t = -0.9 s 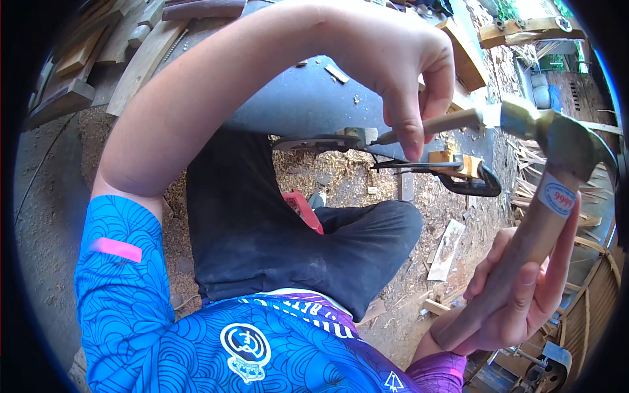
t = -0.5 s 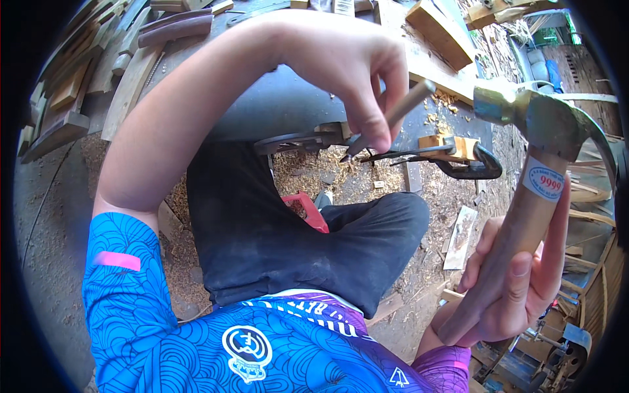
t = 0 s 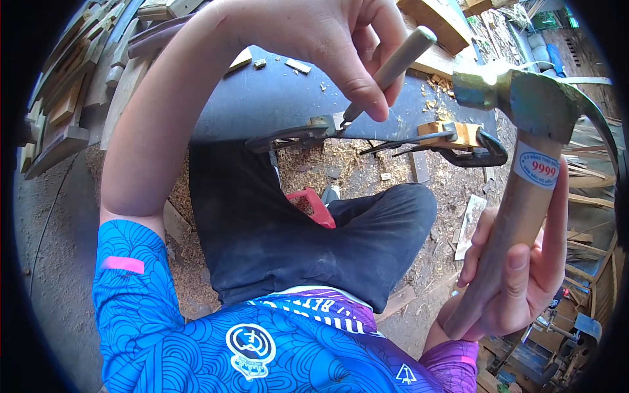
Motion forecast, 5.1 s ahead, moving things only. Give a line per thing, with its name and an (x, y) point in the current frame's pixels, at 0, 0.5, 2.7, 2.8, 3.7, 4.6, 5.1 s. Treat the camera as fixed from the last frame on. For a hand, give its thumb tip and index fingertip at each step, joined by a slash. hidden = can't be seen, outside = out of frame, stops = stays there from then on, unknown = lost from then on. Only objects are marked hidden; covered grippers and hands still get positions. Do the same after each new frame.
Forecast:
claw hammer with wooden handle: (530, 191) (529, 188) (610, 214) hidden (573, 202) (556, 201) (555, 200)
slim metal punch: (390, 72) (390, 80) (393, 78) (395, 79) (418, 109) (400, 88) (394, 89)
left hand: (376, 114)/(383, 104) (376, 119)/(380, 109) (376, 128)/(376, 107) (379, 131)/(379, 110) (408, 155)/(398, 140) (377, 134)/(381, 121) (372, 139)/(380, 130)
right hand: (529, 236)/(552, 163) (529, 238)/(551, 159) (573, 272)/(564, 210) (586, 285)/(559, 242) (569, 257)/(588, 196) (550, 256)/(566, 187) (550, 249)/(574, 183)

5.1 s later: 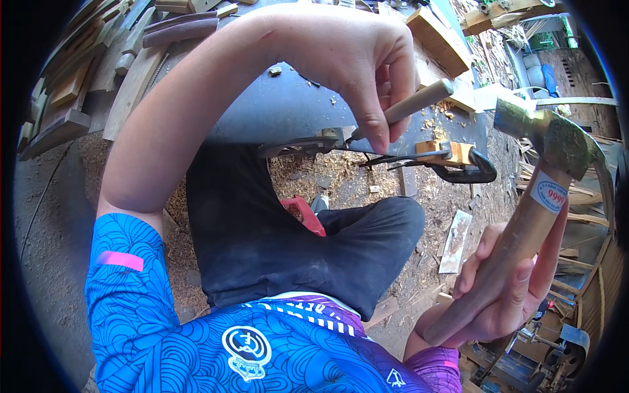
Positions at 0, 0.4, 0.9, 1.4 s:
claw hammer with wooden handle: (540, 213) (539, 214) (568, 243) (502, 203)
slim metal punch: (403, 109) (399, 111) (402, 118) (389, 133)
left hand: (379, 153)/(387, 146) (379, 151)/(384, 135) (374, 152)/(381, 137) (365, 159)/(371, 148)
right hand: (535, 256)/(558, 199) (536, 262)/(558, 198) (548, 310)/(577, 209) (500, 252)/(539, 176)

